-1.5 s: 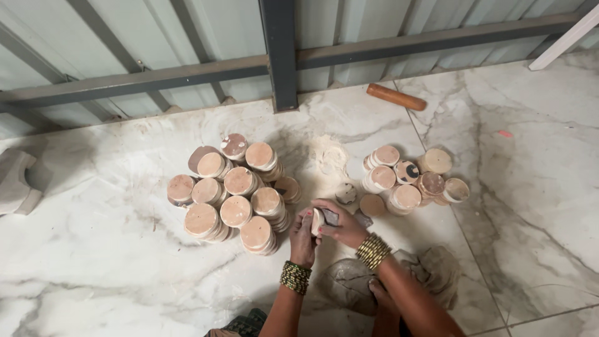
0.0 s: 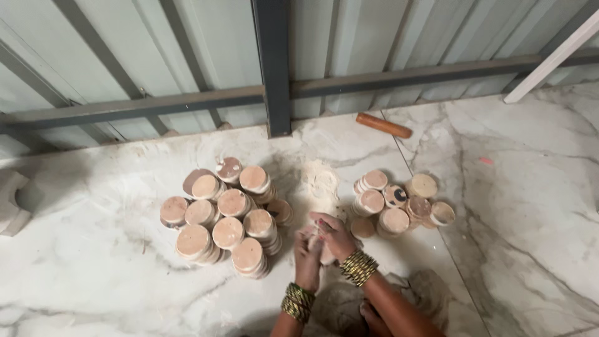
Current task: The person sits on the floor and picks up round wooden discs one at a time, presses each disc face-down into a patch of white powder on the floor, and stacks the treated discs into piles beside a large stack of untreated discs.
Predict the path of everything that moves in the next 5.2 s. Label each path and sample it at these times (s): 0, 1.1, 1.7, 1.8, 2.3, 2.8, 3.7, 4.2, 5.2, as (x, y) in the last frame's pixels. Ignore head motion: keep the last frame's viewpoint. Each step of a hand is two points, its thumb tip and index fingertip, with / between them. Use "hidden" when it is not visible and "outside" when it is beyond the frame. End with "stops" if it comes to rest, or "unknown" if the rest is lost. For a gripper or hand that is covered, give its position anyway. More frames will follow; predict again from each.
round wooden disc: (316, 243) hidden hidden hidden (316, 234) (311, 227) (347, 227) (367, 226) (367, 226)
round wooden disc: (258, 223) (258, 223) (258, 223) (258, 223) (258, 223) (258, 223) (258, 223) (258, 223) (307, 238)
left hand: (315, 238)/(312, 230) (307, 231)/(310, 228) (303, 236)/(303, 232) (305, 235)/(306, 231) (310, 233)/(311, 224) (311, 237)/(305, 219) (290, 231)/(290, 218) (295, 231)/(301, 222) (307, 234)/(313, 230)
right hand: (315, 219)/(308, 212) (316, 239)/(314, 222) (302, 257)/(295, 241) (303, 247)/(296, 233) (325, 254)/(319, 228) (319, 249)/(315, 211) (352, 228)/(345, 216) (283, 227)/(280, 209) (325, 218)/(317, 212)

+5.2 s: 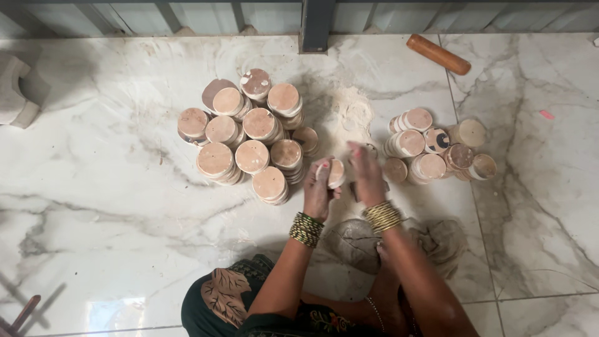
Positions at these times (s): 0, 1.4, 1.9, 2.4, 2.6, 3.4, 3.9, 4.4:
round wooden disc: (333, 173) (350, 186) (354, 187) (358, 189) (360, 190) (357, 192) (356, 193) (373, 186)
small piece of sandpaper: hidden (349, 157) (353, 160) (357, 164) (358, 165) (347, 191) (350, 166) (379, 173)
left hand: (327, 168)/(332, 165) (344, 176)/(351, 174) (334, 174)/(338, 174) (338, 177)/(343, 176) (354, 176)/(355, 169) (332, 175)/(335, 174) (350, 179)/(354, 180) (336, 182)/(337, 172)
right hand: (351, 154)/(342, 148) (356, 144)/(340, 140) (332, 174)/(333, 157) (337, 169)/(332, 156) (365, 149)/(345, 150) (317, 199)/(326, 172) (350, 147)/(334, 155) (319, 189)/(315, 172)

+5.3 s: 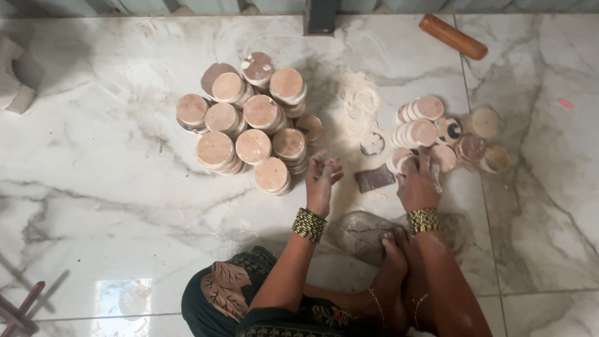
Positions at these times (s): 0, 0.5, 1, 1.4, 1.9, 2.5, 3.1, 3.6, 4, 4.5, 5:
round wooden disc with dark patch: (308, 127) (308, 127) (308, 127) (310, 126) hidden hidden hidden (360, 179) (368, 174) (378, 169) (387, 164)
small piece of sandpaper: (436, 176) (337, 151) (339, 123) (338, 125) (355, 172) hidden hidden hidden hidden hidden hidden
left hand: (329, 165)/(326, 153) (336, 168)/(340, 163) (336, 172)/(339, 169) (336, 169)/(341, 166) (335, 154)/(344, 151) (329, 162)/(332, 161) (332, 162)/(338, 162) (352, 163)/(351, 160) (333, 158)/(339, 167) (316, 157)/(324, 164) (340, 165)/(337, 156)
right hand: (397, 177)/(407, 160) (325, 154)/(332, 140) (323, 145)/(310, 130) (320, 144)/(311, 124) (345, 186)/(343, 170) (333, 140)/(330, 125) (342, 146)/(336, 138) (359, 144)/(347, 141) (337, 170)/(339, 154) (327, 184)/(325, 165) (374, 174)/(390, 163)

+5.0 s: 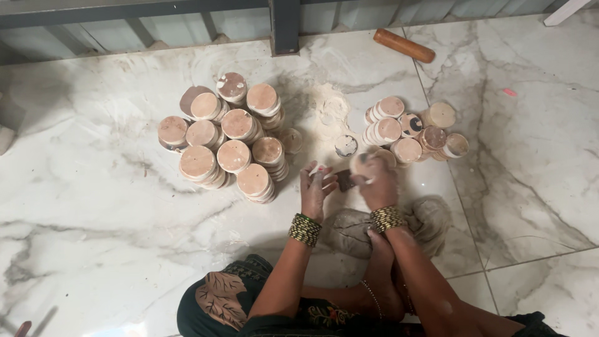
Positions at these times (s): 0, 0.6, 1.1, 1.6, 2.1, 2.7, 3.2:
round wooden disc with dark patch: (363, 163) (384, 158) (379, 156) stops
round wooden disc: (290, 140) (290, 140) (290, 140) (290, 140) (296, 143) (315, 183) hidden
left hand: (321, 171)/(317, 163) (316, 173)/(315, 168) (317, 174)/(316, 169) (315, 172)/(314, 172) (309, 174)/(305, 171) (313, 165)/(318, 173) (300, 173)/(310, 172)
right hand: (354, 175)/(367, 163) (378, 170)/(395, 162) (374, 165)/(395, 157) (347, 163)/(351, 154) (307, 157)/(303, 137) (320, 196)/(321, 180) (300, 186)/(303, 171)

